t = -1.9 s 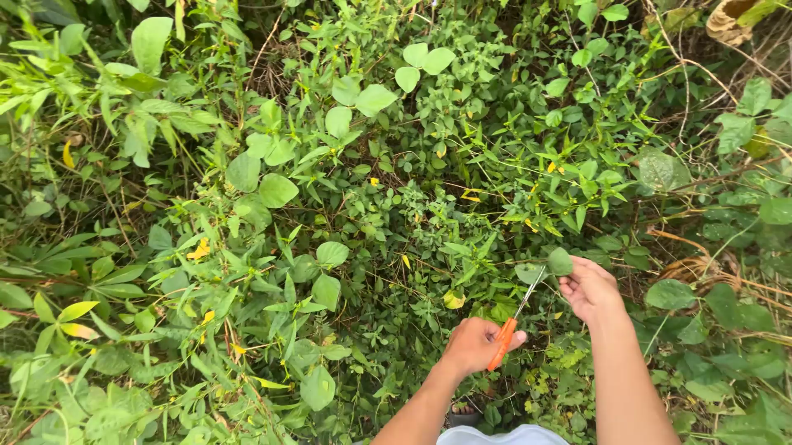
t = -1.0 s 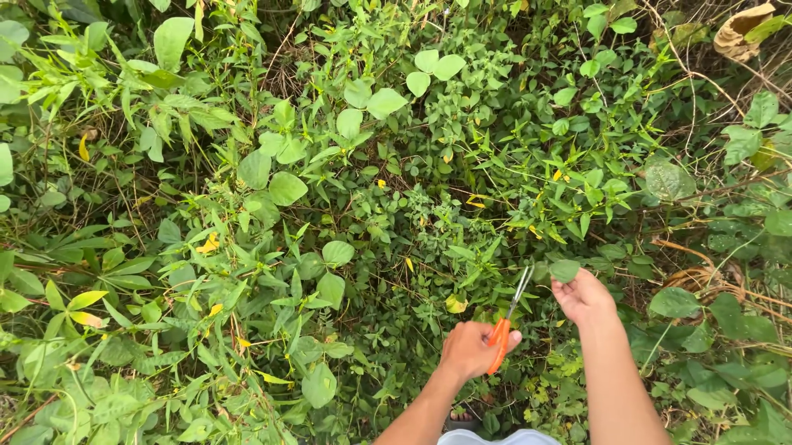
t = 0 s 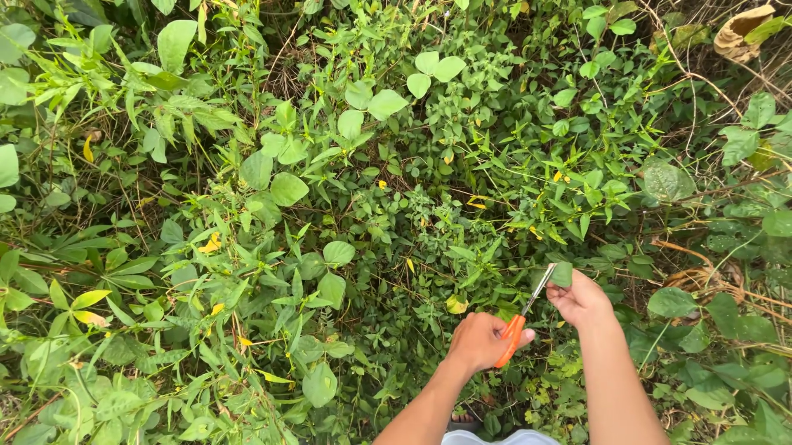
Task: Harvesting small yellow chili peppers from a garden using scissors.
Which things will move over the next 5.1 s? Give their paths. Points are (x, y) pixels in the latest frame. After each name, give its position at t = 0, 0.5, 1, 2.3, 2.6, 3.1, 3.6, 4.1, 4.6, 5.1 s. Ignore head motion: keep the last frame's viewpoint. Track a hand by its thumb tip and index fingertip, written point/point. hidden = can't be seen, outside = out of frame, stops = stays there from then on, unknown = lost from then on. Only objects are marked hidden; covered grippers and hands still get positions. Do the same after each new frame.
orange-handled scissors: (521, 318) (516, 328) (520, 326) (517, 333) (520, 329) (510, 327) (495, 324) (479, 328) (475, 314) (466, 310)
left hand: (532, 338)/(500, 352) (528, 353)/(493, 355) (532, 349)/(500, 366) (528, 346)/(517, 372) (533, 343)/(513, 367) (524, 339)/(507, 366) (508, 338)/(490, 363) (491, 338)/(476, 364) (487, 322)/(474, 349) (476, 316)/(466, 342)
right hand: (556, 265)/(555, 267) (557, 271)/(559, 270) (566, 270)/(565, 264) (556, 269)/(552, 273) (554, 270)/(552, 274) (554, 272)/(554, 272) (558, 272)/(556, 269) (536, 287)/(532, 282) (509, 274)/(512, 267) (493, 281)/(497, 279)

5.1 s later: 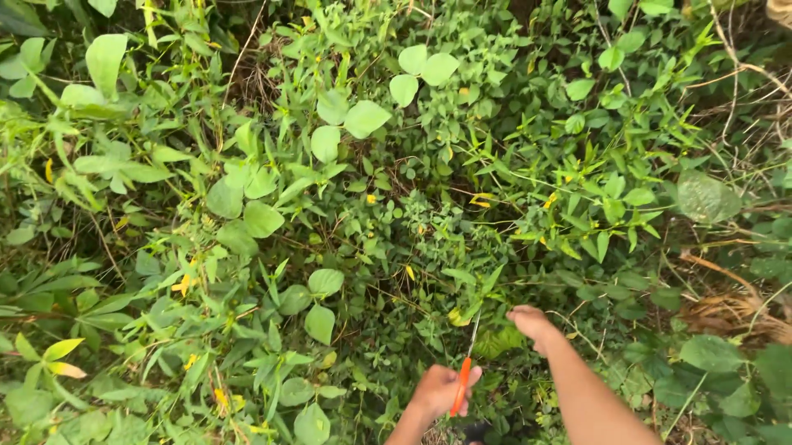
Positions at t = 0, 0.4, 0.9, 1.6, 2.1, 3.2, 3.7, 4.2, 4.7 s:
orange-handled scissors: (468, 360) (469, 350) (453, 354) (441, 356) (471, 379) (499, 370) (489, 373) (470, 366) (471, 367)
sprig with narrow pointed leaves: (478, 287) (478, 287) (478, 287) (476, 267) (480, 274) (512, 296) (505, 295) (505, 278) (505, 278)
left hand: (478, 370)/(466, 397) (480, 358)/(468, 386) (464, 363)/(453, 392) (454, 361)/(441, 393) (485, 385)/(466, 415) (513, 381)/(495, 408) (502, 393)/(475, 416) (482, 381)/(460, 409) (484, 383)/(462, 409)
right hand: (506, 313)/(511, 309) (515, 310)/(523, 312) (492, 313)/(492, 314) (478, 307)/(477, 311) (489, 326)/(489, 330) (522, 323)/(518, 322) (526, 315)/(527, 306) (528, 297)/(533, 280) (513, 300)/(529, 270)

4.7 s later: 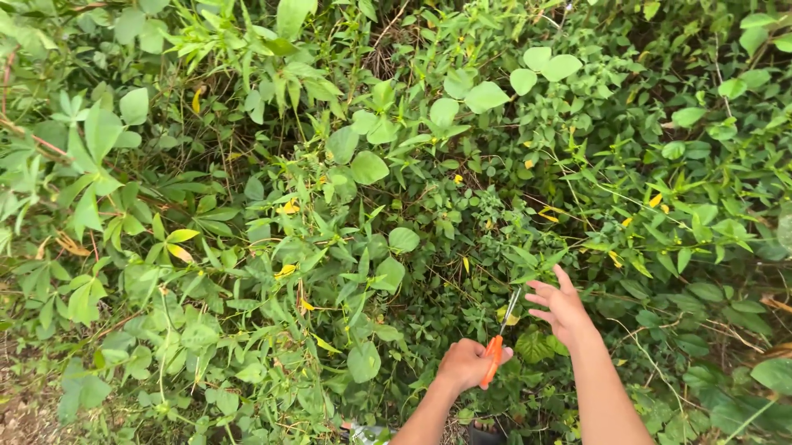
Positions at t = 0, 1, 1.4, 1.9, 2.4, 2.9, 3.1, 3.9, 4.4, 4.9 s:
orange-handled scissors: (499, 337) (505, 337) (507, 330) (505, 331) (509, 326) (513, 342) (515, 345) (521, 356) (531, 357) (535, 353)
sprig with narrow pointed leaves: (536, 266) (521, 270) (519, 271) (521, 272) (527, 279) (545, 300) (548, 303) (543, 308) stops
left hand: (510, 352)/(487, 374) (517, 349)/(496, 374) (521, 342)/(499, 368) (519, 345)/(496, 366) (522, 337)/(497, 365) (526, 353)/(501, 379) (528, 356)/(504, 383) (534, 365)/(513, 391) (546, 367)/(523, 393) (548, 362)/(528, 387)
right hand: (541, 288)/(557, 266) (532, 304)/(534, 274) (532, 310)/(530, 277) (534, 309)/(534, 279) (541, 288)/(539, 288) (557, 319)/(555, 319) (558, 322)/(557, 322) (555, 325)/(554, 326) stops

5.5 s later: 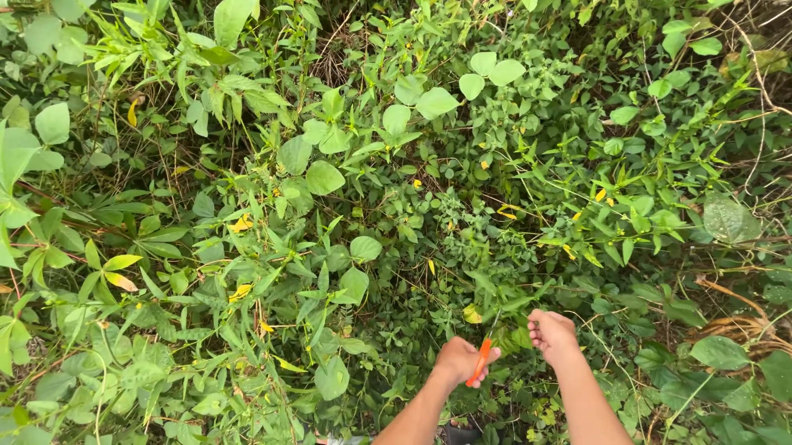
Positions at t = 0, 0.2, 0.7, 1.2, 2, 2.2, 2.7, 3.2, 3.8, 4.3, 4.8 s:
orange-handled scissors: (486, 342) (490, 339) (491, 340) (485, 324) (487, 328) (486, 325) (486, 325) (499, 306) (634, 268) (657, 244) (694, 204)
sprig with narrow pointed leaves: (505, 298) (501, 295) (508, 282) (508, 273) (498, 281) (496, 281) (492, 280) hidden hidden hidden hidden
left hand: (499, 352)/(483, 372) (502, 351)/(483, 372) (503, 355)/(478, 377) (499, 329)/(485, 358) (500, 334)/(482, 364) (499, 329)/(483, 359) (500, 332)/(486, 355) (513, 321)/(489, 345) (655, 299)/(600, 309) (674, 272)/(613, 288) (703, 231)/(640, 242)
right hand: (529, 316)/(532, 320) (525, 312)/(524, 308) (516, 284)/(540, 257) (520, 285)/(520, 280) (512, 295)/(514, 290) (510, 295)/(511, 291) (512, 299)/(512, 295) (540, 287)/(546, 272) (718, 228)/(727, 211) (782, 226)/(791, 216) outside

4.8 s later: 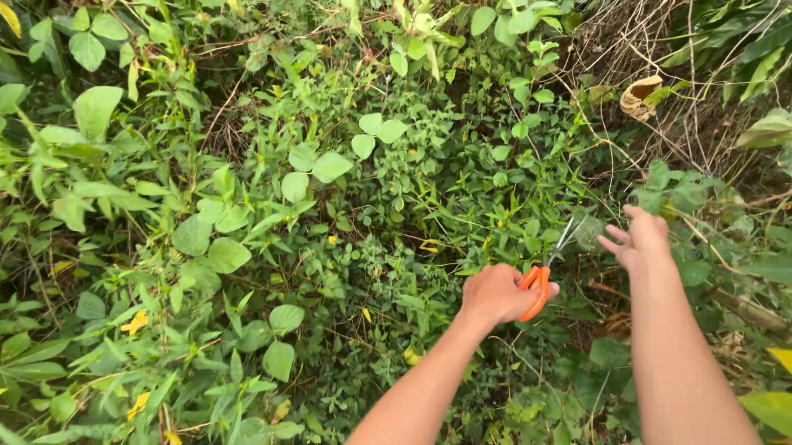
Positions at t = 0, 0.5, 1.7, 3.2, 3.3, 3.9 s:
orange-handled scissors: (544, 268) (545, 250) (569, 287) (586, 281) (578, 272) (570, 289)
thin vine with broad leaves: (668, 190) (678, 186) (616, 248) (651, 262) stops
left hand: (558, 292)/(518, 308) (559, 271)/(519, 291) (572, 316)/(532, 313) (585, 307)/(550, 308) (592, 299)/(545, 310) (582, 319)/(534, 326)
right hand: (625, 209)/(641, 210) (631, 200)/(650, 192) (590, 260)/(586, 253) (612, 276)/(606, 272) (610, 276)/(605, 264) (611, 269)/(609, 258)

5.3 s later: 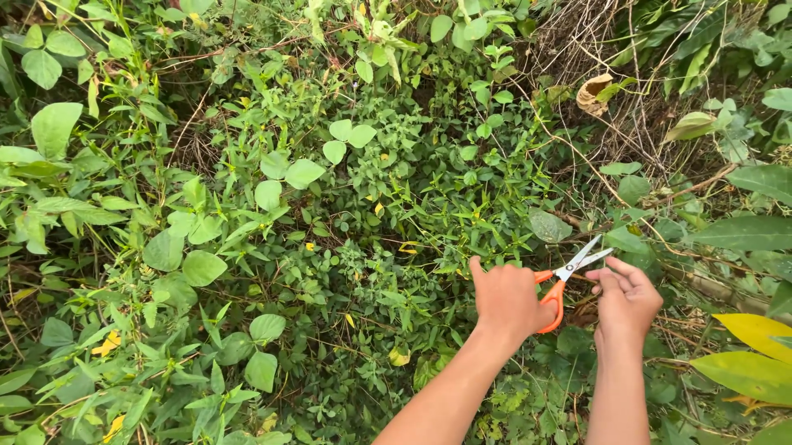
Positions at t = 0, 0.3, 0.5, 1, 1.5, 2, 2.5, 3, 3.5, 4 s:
orange-handled scissors: (562, 276) (568, 267) (568, 265) (573, 270) (504, 347) (499, 354) (488, 343) (494, 333) (501, 346) (502, 339)
thin vine with broad leaves: (627, 247) (628, 243) (625, 246) (621, 248) (570, 276) (541, 286) (555, 286) (551, 286) (551, 279) (549, 272)
left hand: (554, 298)/(523, 298) (558, 290)/(533, 290) (557, 286)/(538, 290) (574, 289)/(534, 301) (517, 357)/(505, 390) (513, 367)/(501, 400) (504, 357)/(489, 386) (513, 349)/(486, 380) (517, 366)/(491, 390) (520, 358)/(488, 389)
right hand: (603, 271)/(607, 258) (598, 272)/(601, 258) (595, 273)/(596, 259) (597, 275)/(601, 263) (554, 283)/(548, 279) (545, 280)/(545, 272) (552, 282)/(551, 271) (549, 280)/(559, 272) (550, 280)/(551, 276) (541, 275)/(544, 271)

